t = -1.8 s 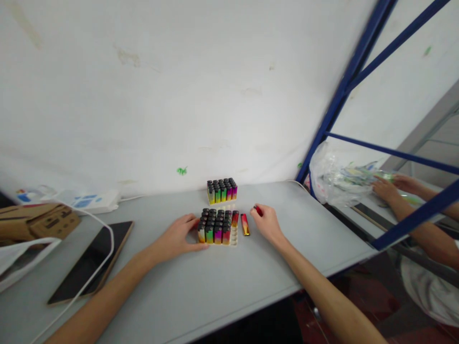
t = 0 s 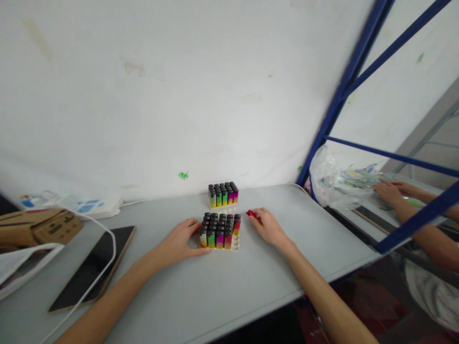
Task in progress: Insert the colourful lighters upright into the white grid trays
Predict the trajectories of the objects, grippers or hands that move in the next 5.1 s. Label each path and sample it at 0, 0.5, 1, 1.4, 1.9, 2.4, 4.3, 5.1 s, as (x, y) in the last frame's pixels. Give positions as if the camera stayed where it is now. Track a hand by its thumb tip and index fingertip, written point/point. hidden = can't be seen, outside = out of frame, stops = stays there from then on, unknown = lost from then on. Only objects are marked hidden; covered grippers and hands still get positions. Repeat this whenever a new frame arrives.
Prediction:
white grid tray: (220, 241) (220, 241) (220, 241) (220, 241) (221, 242) (229, 222) (216, 242) (216, 243)
white grid tray: (224, 203) (224, 203) (224, 203) (224, 203) (224, 203) (224, 203) (214, 215) (213, 214)
red and gold lighter: (253, 215) (260, 212) (258, 212) (243, 229) (236, 232) (242, 210) (232, 230) (231, 230)
bunch of colourful lighters: (223, 194) (223, 194) (223, 194) (223, 194) (223, 194) (223, 194) (214, 205) (213, 208)
bunch of colourful lighters: (217, 230) (217, 230) (217, 230) (217, 230) (217, 231) (227, 213) (213, 232) (213, 232)
left hand: (210, 251)/(203, 237) (210, 251)/(202, 238) (211, 251)/(203, 238) (211, 252)/(203, 237) (210, 252)/(202, 237) (225, 229)/(214, 221) unknown
right hand: (250, 216)/(249, 218) (252, 207)/(255, 220) (250, 210)/(253, 220) (241, 223)/(251, 234) (232, 242)/(241, 242) (251, 208)/(250, 215) (227, 194)/(221, 192) (197, 201)/(205, 205)

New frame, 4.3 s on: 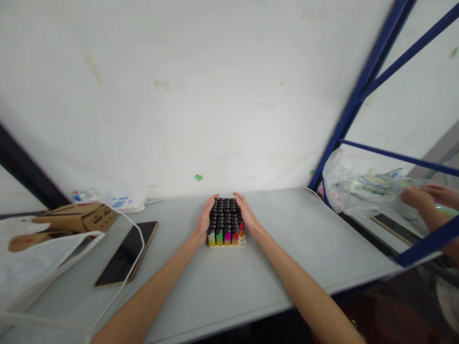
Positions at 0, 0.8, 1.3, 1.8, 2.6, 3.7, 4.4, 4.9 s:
white grid tray: (227, 240) (227, 240) (224, 238) (201, 215) stops
white grid tray: (226, 214) (225, 213) (254, 220) (259, 226) (254, 219) (250, 221) stops
red and gold lighter: (242, 229) (241, 229) (240, 229) (212, 204) (213, 203) hidden hidden hidden
bunch of colourful lighters: (226, 205) (225, 208) (255, 212) (257, 217) (255, 209) (256, 227) (257, 219) (258, 220)
bunch of colourful lighters: (224, 230) (224, 230) (223, 228) (198, 206) stops
right hand: (238, 195)/(232, 193) (210, 201)/(217, 205) (241, 195)/(245, 200) (244, 208)/(249, 197) (242, 192)/(249, 198) (244, 204)/(242, 208) (257, 201)/(256, 207) (265, 204)/(265, 205)

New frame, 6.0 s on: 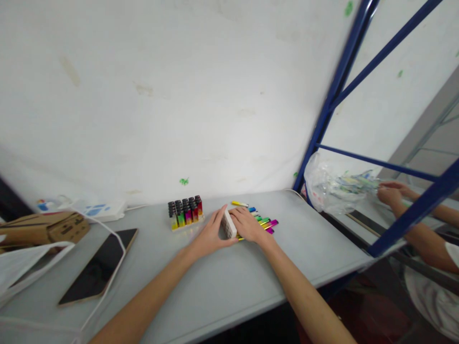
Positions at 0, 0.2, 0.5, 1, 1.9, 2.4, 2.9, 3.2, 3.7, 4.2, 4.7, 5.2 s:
white grid tray: (229, 224) (230, 225) (229, 226) (229, 227) (227, 226) (225, 226) (219, 226) (221, 227) (223, 228) (220, 218) (228, 196) (224, 202)
bunch of colourful lighters: (257, 221) (259, 223) (247, 225) (246, 226) (255, 224) (253, 227) (257, 227) (260, 226) (263, 228) (277, 224) stops
left hand: (236, 239)/(228, 205) (236, 239)/(229, 205) (236, 239)/(229, 206) (236, 239)/(228, 206) (233, 240)/(227, 205) (232, 240)/(226, 207) (226, 240)/(225, 210) (229, 239)/(226, 211) (228, 241)/(226, 213) (225, 230)/(218, 210) (234, 201)/(226, 191) (229, 209)/(221, 206)
right hand: (230, 220)/(225, 218) (231, 218)/(227, 217) (239, 213)/(233, 211) (251, 213)/(242, 209) (232, 219)/(228, 219) (238, 214)/(232, 212) (234, 220)/(233, 221) (228, 226)/(225, 222) (226, 227)/(227, 223) (227, 226)/(230, 224) (235, 226)/(232, 222) (233, 225)/(231, 221)

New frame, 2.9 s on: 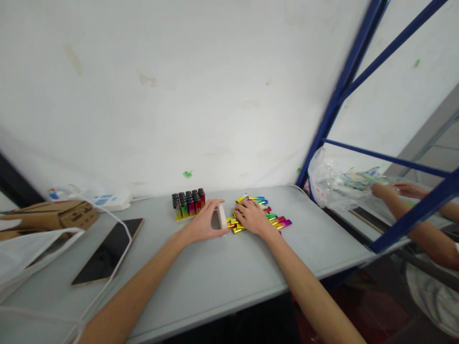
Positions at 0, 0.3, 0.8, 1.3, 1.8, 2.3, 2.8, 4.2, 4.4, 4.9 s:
white grid tray: (189, 213) (189, 213) (189, 213) (189, 213) (189, 213) (189, 213) (191, 213) (230, 210) stops
white grid tray: (222, 216) (224, 217) (225, 218) (222, 208) (231, 188) (226, 194) (221, 195) stops
bunch of colourful lighters: (260, 217) (263, 215) (265, 217) (280, 215) stops
bunch of colourful lighters: (189, 203) (189, 203) (189, 203) (189, 203) (189, 203) (189, 203) (189, 202) (238, 206) (238, 205) (244, 204)
left hand: (228, 231)/(227, 202) (231, 231)/(228, 204) (230, 232)/(229, 205) (227, 222)/(220, 202) (236, 194)/(229, 184) (231, 202)/(224, 199) (193, 208)/(175, 187) (237, 215)/(234, 190) (241, 218)/(232, 192) (244, 217)/(235, 194)
right hand: (236, 213)/(235, 214) (230, 218)/(227, 214) (229, 219)/(229, 215) (229, 218)/(232, 216) (236, 219)/(234, 215) (235, 217)/(233, 214) (235, 216)/(231, 212) (239, 195)/(239, 192) (239, 197)/(239, 193) (249, 198)/(242, 192)

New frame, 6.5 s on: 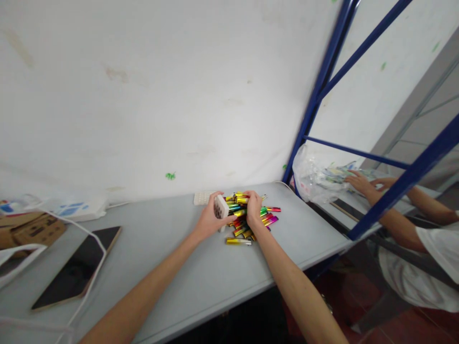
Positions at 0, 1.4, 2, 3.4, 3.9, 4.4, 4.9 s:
white grid tray: (221, 209) (220, 209) (220, 209) (214, 210) (216, 210) (215, 211) (199, 216)
bunch of colourful lighters: (238, 204) (235, 207) (232, 206) (227, 208) (229, 211) (228, 214) (228, 215)
left hand: (236, 217)/(224, 195) (233, 217)/(222, 193) (233, 219)/(223, 194) (227, 223)/(218, 202) (228, 224)/(217, 201) (227, 223)/(216, 201) (210, 225)/(199, 208)
right hand: (250, 194)/(244, 194) (242, 197)/(236, 200) (231, 198)/(230, 207) (228, 202)/(228, 209) (220, 210)/(221, 210) (218, 214)/(219, 212) (223, 208)/(224, 212)

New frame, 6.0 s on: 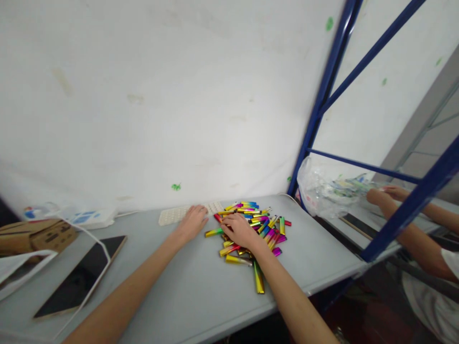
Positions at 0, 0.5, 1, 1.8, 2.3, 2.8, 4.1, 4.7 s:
white grid tray: (210, 208) (206, 205) (199, 248) (208, 239) (210, 239) stops
green and gold lighter: (214, 232) (214, 232) (214, 232) (212, 223) (216, 203) (219, 208) (197, 228) (197, 226)
left hand: (208, 218)/(209, 216) (201, 215)/(200, 217) (186, 262)/(185, 268) (199, 249)/(203, 243) (198, 251)/(199, 229) (197, 253)/(198, 232) (201, 259)/(201, 232) (201, 256)/(200, 234)
right hand: (222, 224)/(222, 228) (223, 224)/(223, 228) (224, 224)/(224, 223) (218, 224)/(219, 221) (221, 196)/(219, 196) (214, 208)/(221, 221) (197, 232)/(201, 233) (200, 228)/(205, 224)

